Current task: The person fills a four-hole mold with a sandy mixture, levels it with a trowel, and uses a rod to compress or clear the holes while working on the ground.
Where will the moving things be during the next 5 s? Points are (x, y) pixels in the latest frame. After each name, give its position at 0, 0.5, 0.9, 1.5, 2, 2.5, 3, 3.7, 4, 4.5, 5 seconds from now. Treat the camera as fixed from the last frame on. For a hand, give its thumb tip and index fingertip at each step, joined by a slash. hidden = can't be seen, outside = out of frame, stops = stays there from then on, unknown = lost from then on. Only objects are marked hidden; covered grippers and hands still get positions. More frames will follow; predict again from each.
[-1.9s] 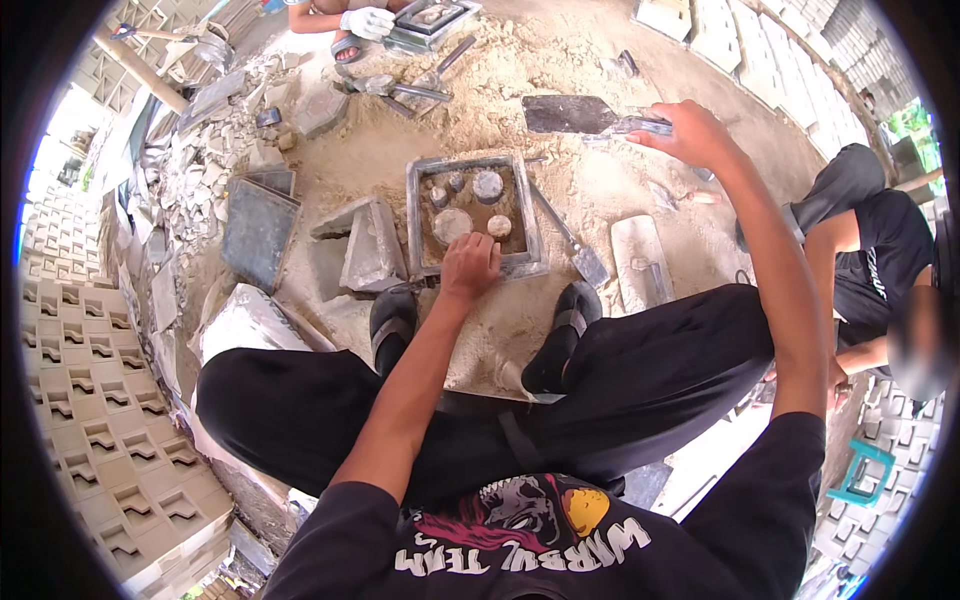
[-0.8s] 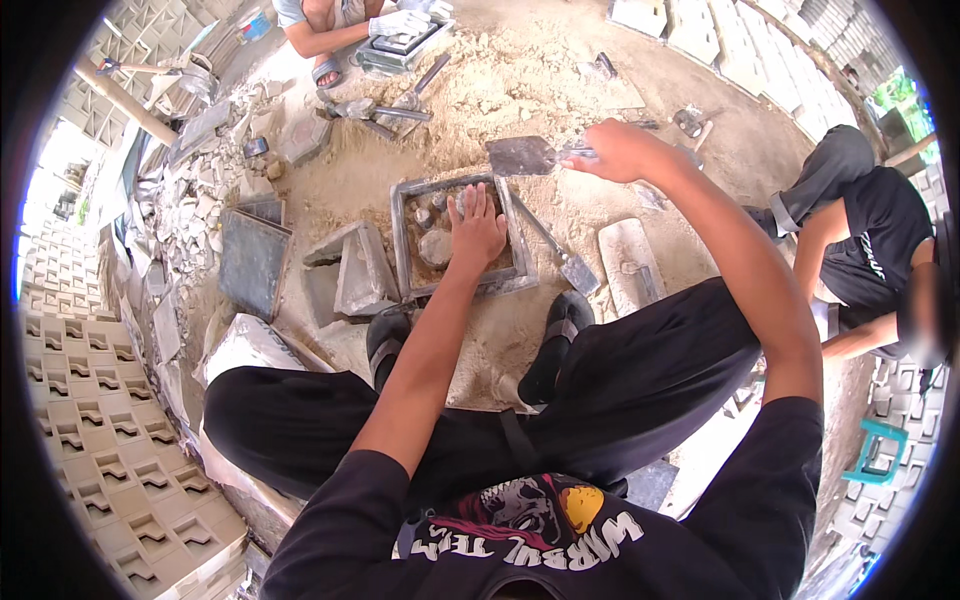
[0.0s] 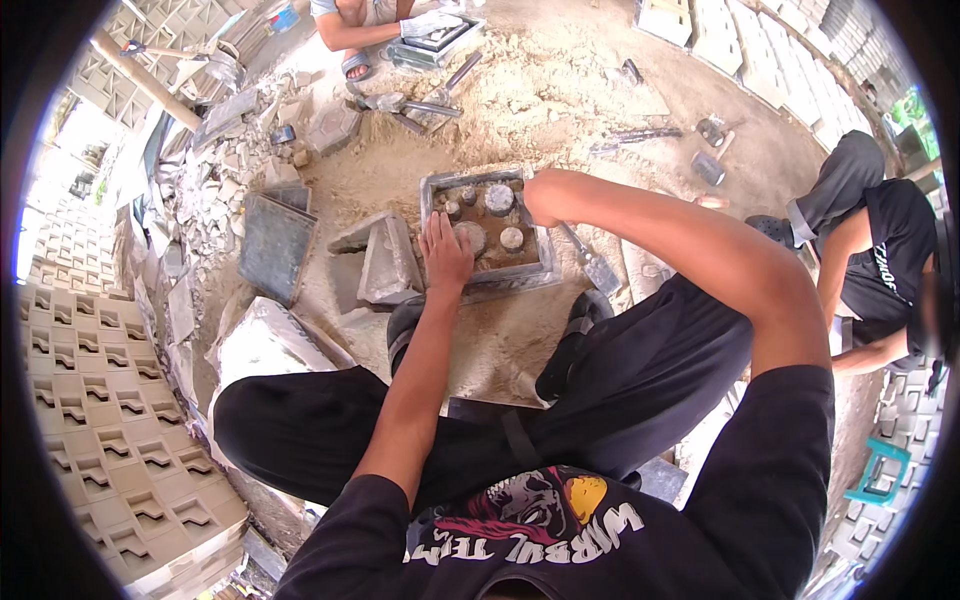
small flat-bladed metal trowel: (539, 178) (532, 180) (551, 188) (550, 182) (559, 192) (557, 193) (553, 168) (588, 132) (603, 134) (557, 153) hidden
left hand: (465, 234)/(444, 214) (504, 261)/(465, 246) (510, 246)/(497, 245) (466, 246)/(457, 258) (451, 230)/(443, 245) (454, 237)/(444, 247) (488, 192)/(481, 190) (512, 161)/(511, 164) (526, 199)/(529, 181) (484, 214)/(479, 202) (482, 234)/(469, 211)
right hand: (553, 212)/(558, 213) (555, 174)/(590, 184) (573, 180)/(614, 187) (578, 177)/(617, 182) (574, 185)/(620, 184) (577, 184)/(617, 188) (576, 171)/(605, 167) (615, 145)/(648, 150) (621, 145)/(658, 154) (584, 162)/(611, 167) (534, 201)/(531, 195)

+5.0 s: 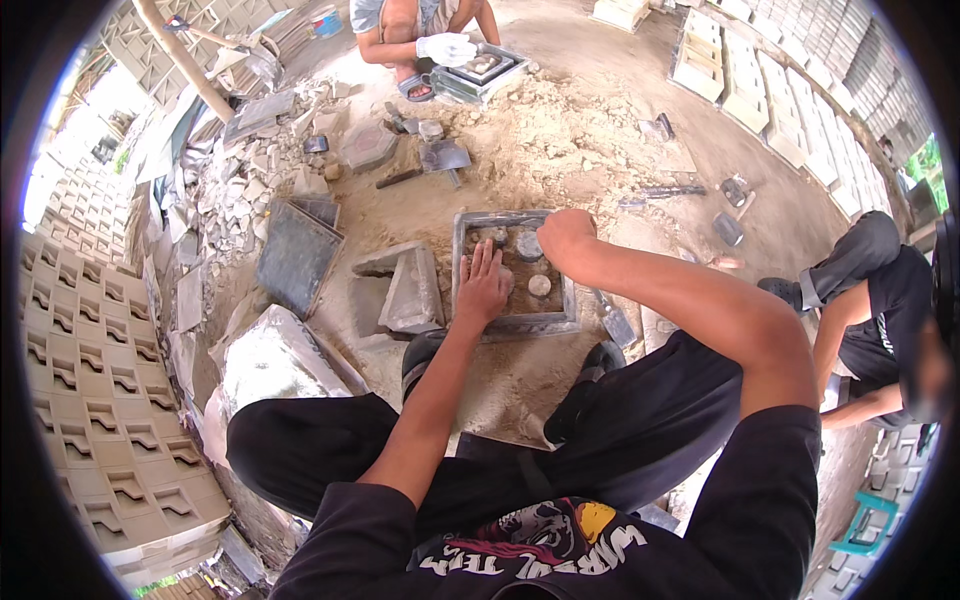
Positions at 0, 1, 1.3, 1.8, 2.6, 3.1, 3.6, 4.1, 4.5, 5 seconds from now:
small flat-bladed metal trowel: hidden hidden hidden (572, 230) (612, 209) stops
metal tamping rod with flat head: (607, 307) (607, 307) (607, 307) (607, 307) (607, 307) (581, 248) (617, 238) (578, 219) (562, 226) (566, 200)
left hand: (507, 276)/(496, 251) (511, 273)/(497, 246) (511, 271)/(499, 245) (512, 270)/(499, 246) (535, 253)/(516, 228) (535, 259)/(523, 227) (530, 270)/(519, 240) (511, 282)/(494, 255) stops
right hand: (565, 251)/(562, 245) (589, 247)/(588, 247) (577, 262)/(577, 259) (596, 235)/(616, 241) (610, 240)/(623, 246) (575, 256)/(584, 259) (616, 167)/(615, 204) (569, 173)/(570, 207) (554, 186)/(556, 214) (558, 163)/(559, 189)

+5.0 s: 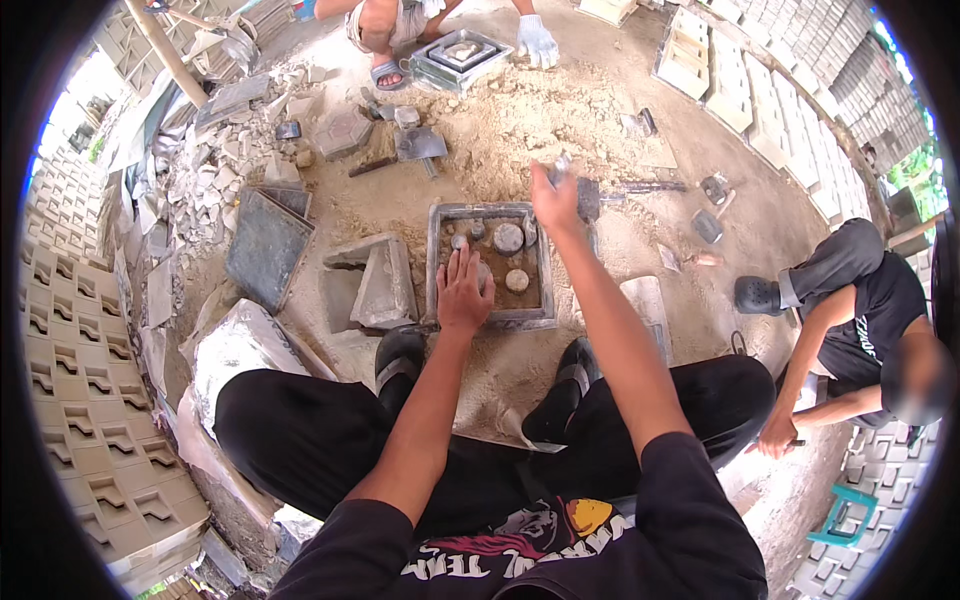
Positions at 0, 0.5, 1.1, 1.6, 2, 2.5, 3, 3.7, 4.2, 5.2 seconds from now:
metal tamping rod with flat head: (547, 195) (546, 188) (552, 196) (550, 209) (543, 216) (542, 228) (533, 232) (544, 229) (535, 228) (544, 232)
right hand: (538, 156)/(537, 183) (536, 144)/(533, 174) (540, 148)/(538, 190) (533, 156)/(531, 194) (546, 148)/(540, 185) (536, 167)/(528, 194) (518, 171)/(517, 209) (537, 164)/(536, 197) (519, 175)/(521, 202) (527, 179)/(529, 204)

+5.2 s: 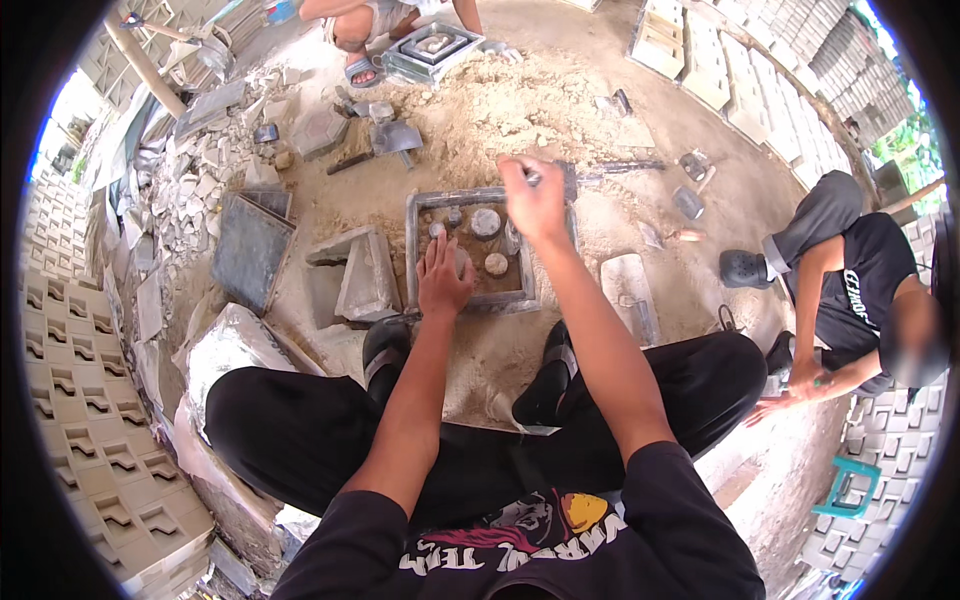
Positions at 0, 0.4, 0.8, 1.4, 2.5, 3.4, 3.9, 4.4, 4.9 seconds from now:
right hand: (506, 159)/(509, 184) (501, 156)/(505, 184) (501, 159)/(511, 189) (519, 148)/(521, 182) (523, 146)/(528, 179) (525, 146)/(528, 178) (526, 152)/(533, 187) (524, 161)/(521, 184) (514, 159)/(514, 183)

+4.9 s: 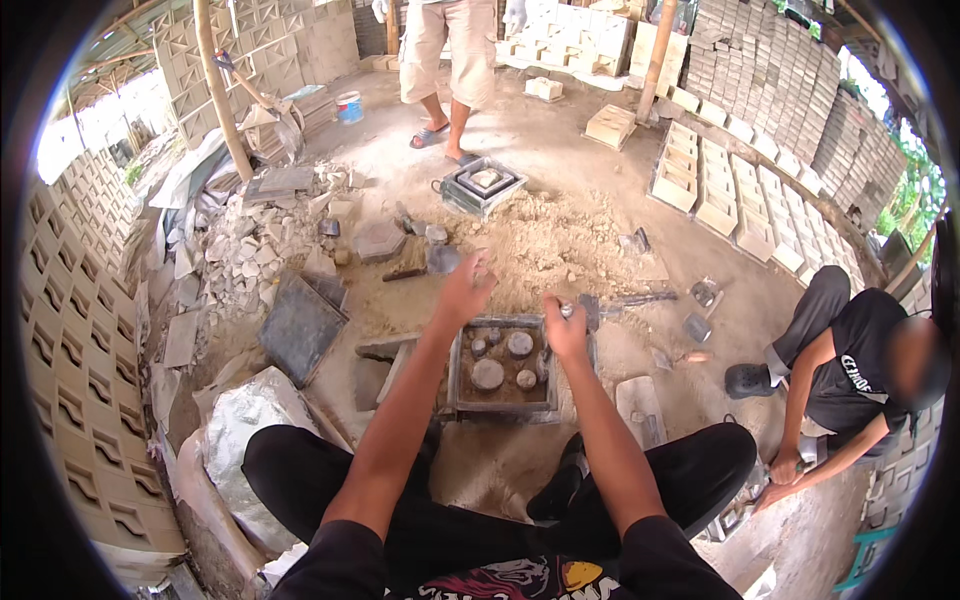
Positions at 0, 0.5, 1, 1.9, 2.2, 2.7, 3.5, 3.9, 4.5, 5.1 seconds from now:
metal tamping rod with flat head: (559, 327) (561, 335) (560, 331) (566, 328) (559, 328) (566, 322) (565, 348) (585, 309) (422, 96) outside
left hand: (491, 275)/(483, 256) (517, 315)/(505, 281) (514, 308)/(499, 279) (500, 317)/(490, 293) (499, 318)/(489, 294) (503, 314)/(493, 294) (507, 332)/(511, 330) (471, 335)/(468, 345) (352, 101)/(378, 133) outside/(379, 0)
right hand: (544, 292)/(542, 311) (549, 298)/(550, 308) (554, 294)/(550, 315) (560, 285)/(557, 313) (548, 287)/(547, 316) (557, 279)/(556, 310) (559, 327)/(555, 344) (612, 288)/(583, 312) (883, 145)/outside unknown

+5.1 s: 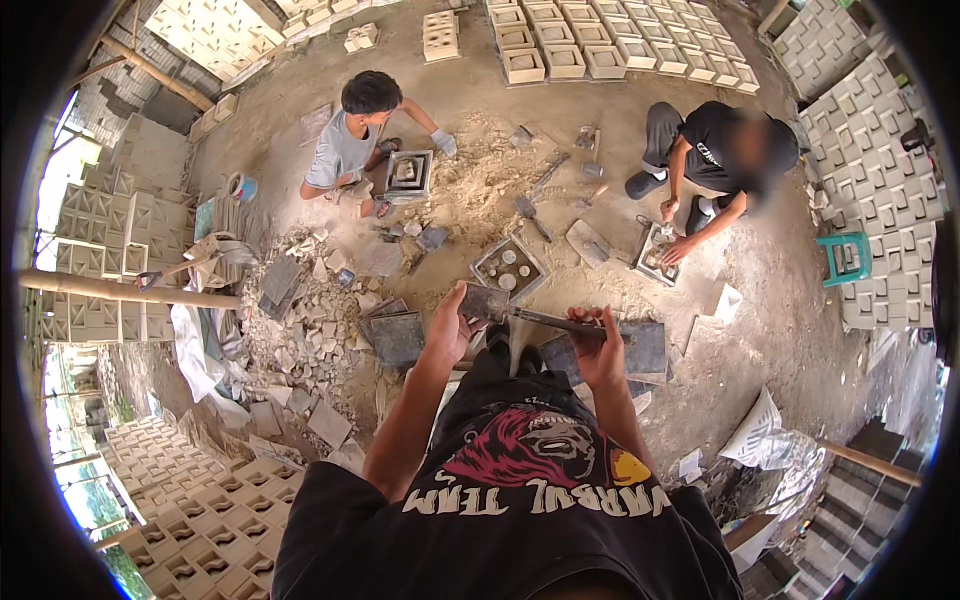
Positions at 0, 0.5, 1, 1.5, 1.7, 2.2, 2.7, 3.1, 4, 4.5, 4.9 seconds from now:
metal tamping rod with flat head: (534, 316) (564, 335) (526, 320) (491, 325) (486, 314) (513, 260) (555, 242) (531, 244) (539, 258) (537, 264) (545, 264)
left hand: (461, 285)/(472, 287) (479, 318)/(487, 316) (447, 310)/(445, 307) (407, 301)/(414, 306) (402, 300)/(411, 304) (425, 280)/(441, 270) (506, 279)/(517, 277) (483, 256)/(486, 255) (522, 251)/(509, 243) (519, 255)/(507, 248) (522, 261)/(514, 252)
right hand: (611, 310)/(595, 317) (627, 312)/(607, 321) (578, 313)/(569, 311) (526, 335)/(519, 316) (517, 323)/(510, 304) (572, 216)/(553, 241) (563, 193)/(575, 219) (527, 238)/(538, 248) (527, 253)/(536, 262) (525, 259)/(529, 268) (531, 255)/(535, 265)

